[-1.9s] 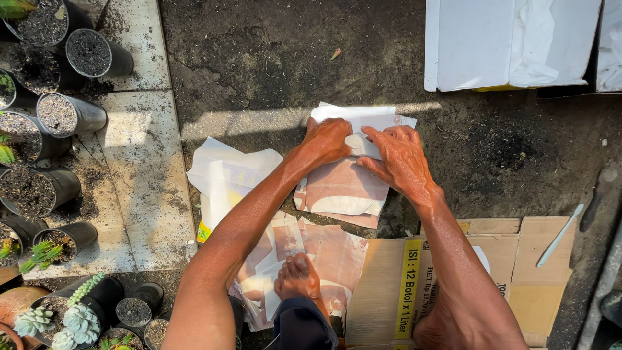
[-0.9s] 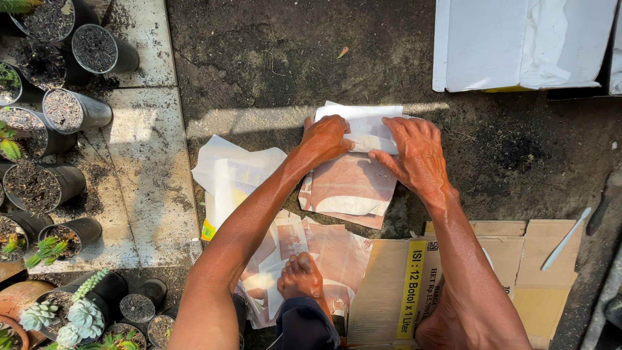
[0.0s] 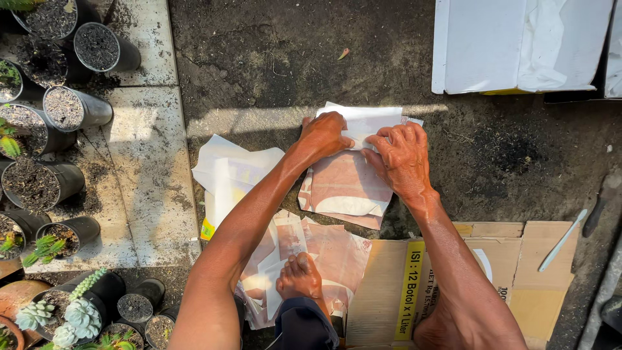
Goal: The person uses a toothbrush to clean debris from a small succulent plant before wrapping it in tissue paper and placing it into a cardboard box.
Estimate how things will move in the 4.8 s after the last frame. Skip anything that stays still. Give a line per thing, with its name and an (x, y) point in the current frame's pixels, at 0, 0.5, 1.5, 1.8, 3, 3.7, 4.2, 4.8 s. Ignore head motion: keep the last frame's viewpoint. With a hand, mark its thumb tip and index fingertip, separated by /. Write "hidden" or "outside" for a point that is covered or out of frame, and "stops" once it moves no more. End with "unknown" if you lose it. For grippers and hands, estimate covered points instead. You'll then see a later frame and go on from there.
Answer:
succulent wrapped in white tissue: (358, 131) (350, 129) (366, 123) (365, 122) (376, 121) (380, 133) (369, 145) (390, 146)
left hand: (350, 143)/(345, 134) (314, 142)/(314, 130) (351, 143)/(355, 121) (351, 137)/(354, 121) (365, 136)/(367, 113) (370, 146)/(370, 124) (365, 146)/(369, 136) (377, 150)/(391, 138)
right hand: (365, 149)/(371, 141) (367, 138)/(370, 132) (370, 145)/(375, 120) (371, 144)/(374, 120) (368, 147)/(371, 135) (383, 151)/(385, 133) (399, 144)/(394, 128) (404, 128)/(397, 117)

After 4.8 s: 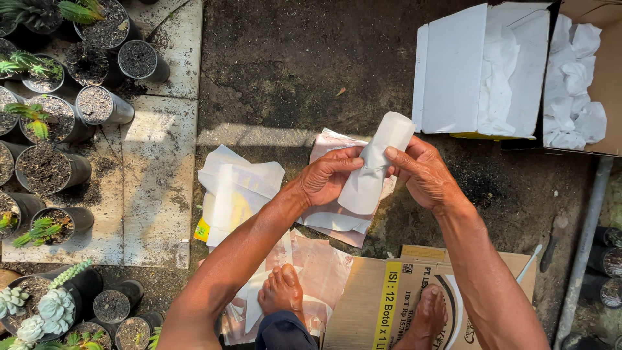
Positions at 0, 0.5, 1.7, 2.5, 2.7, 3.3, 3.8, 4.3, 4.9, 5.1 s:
succulent wrapped in white tissue: (375, 162) (378, 162) (378, 148) (386, 137) (384, 138) (377, 151) (385, 159) (378, 169) (393, 192) (392, 196)
left hand: (364, 162)/(376, 155) (366, 163)/(372, 148) (387, 149)/(374, 140) (393, 145)/(378, 133) (378, 152)/(369, 137) (365, 164)/(360, 155) (384, 171)/(383, 152) (379, 173)/(373, 159) (387, 188)/(388, 182) (383, 193)/(382, 187)
right hand: (387, 149)/(382, 141) (382, 150)/(378, 141) (397, 174)/(399, 153) (405, 166)/(406, 143) (400, 169)/(405, 142) (381, 177)/(385, 153) (392, 180)/(385, 167) (418, 158)/(419, 132) (408, 154)/(381, 163) (404, 160)/(382, 163)

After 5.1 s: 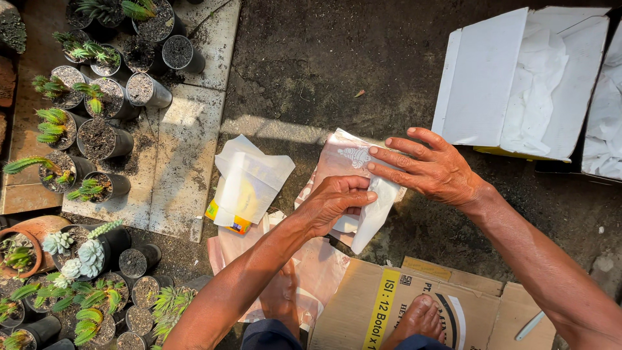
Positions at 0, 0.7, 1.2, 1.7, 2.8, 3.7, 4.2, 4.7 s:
succulent wrapped in white tissue: (380, 200) (380, 196) (376, 197) (377, 201) (395, 220) (409, 162) (446, 152) (446, 162)
left hand: (374, 197)/(377, 191) (376, 186)/(381, 176) (371, 186)/(361, 170) (371, 191)/(361, 179) (376, 190)/(370, 187) (378, 169)/(382, 164) (413, 170)/(418, 159) (424, 191)/(422, 175)
right hand: (391, 164)/(367, 164) (397, 168)/(376, 153) (399, 184)/(373, 162) (368, 207)/(361, 178) (381, 210)/(373, 198) (492, 128)/(434, 128) (439, 164)/(445, 138) (455, 160)/(453, 152)

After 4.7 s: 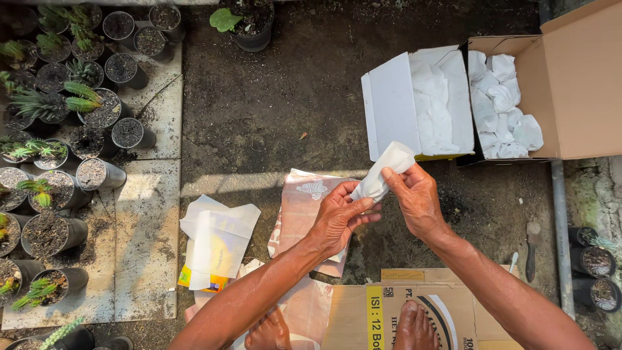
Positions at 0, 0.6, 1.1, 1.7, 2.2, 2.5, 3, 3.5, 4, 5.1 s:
succulent wrapped in white tissue: (381, 173) (381, 185) (379, 195) (378, 201) (379, 204) (377, 199) (376, 161) (392, 175) (430, 173) (550, 122)
left hand: (371, 200)/(367, 188) (370, 207)/(369, 205) (371, 209)/(368, 208) (371, 212)/(369, 214) (372, 212)/(371, 215) (372, 209)/(370, 208) (368, 170)/(368, 166) (389, 185)/(380, 167) (425, 187)/(415, 169) (543, 132)/(524, 129)
right hand: (387, 170)/(384, 165) (395, 177)/(368, 195) (388, 183)/(374, 180) (390, 184)/(381, 182) (386, 186)/(376, 181) (384, 188)/(373, 172) (398, 159)/(378, 143) (405, 165)/(396, 155) (452, 178)/(440, 167) (557, 132)/(551, 113)

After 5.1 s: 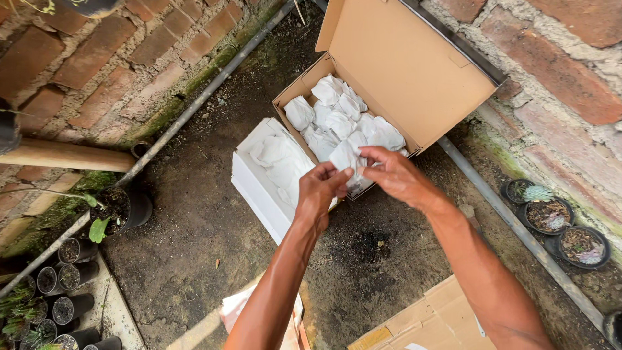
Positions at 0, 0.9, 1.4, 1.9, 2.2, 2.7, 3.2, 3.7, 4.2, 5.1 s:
succulent wrapped in white tissue: (350, 158) (366, 148) (365, 148) (363, 152) (365, 151) hidden hidden hidden hidden hidden
left hand: (353, 169)/(345, 169) (368, 136)/(361, 148) (363, 134)/(356, 148) (359, 144)/(348, 146) (359, 143)/(349, 145) (292, 172)/(293, 152) (166, 269)/(157, 260) (175, 346)/(168, 343) outside outside
right hand: (352, 174)/(341, 154) (377, 137)/(371, 135) (371, 136)/(365, 124) (368, 141)/(366, 137) (373, 140)/(364, 132) (357, 153)/(358, 137) unknown

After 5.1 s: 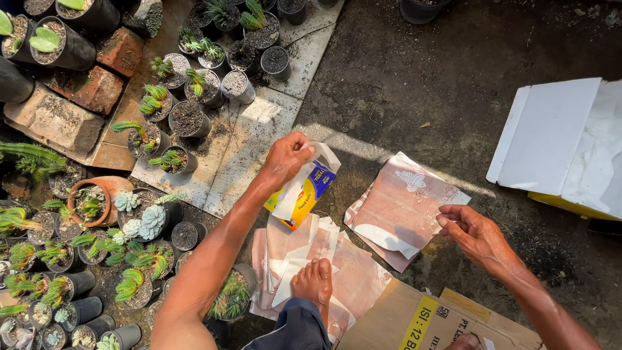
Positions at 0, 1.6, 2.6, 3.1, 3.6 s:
left hand: (312, 149)/(306, 152) (337, 225)/(331, 211) outside outside outside
right hand: (442, 220)/(438, 211) (422, 203)/(419, 200) unknown

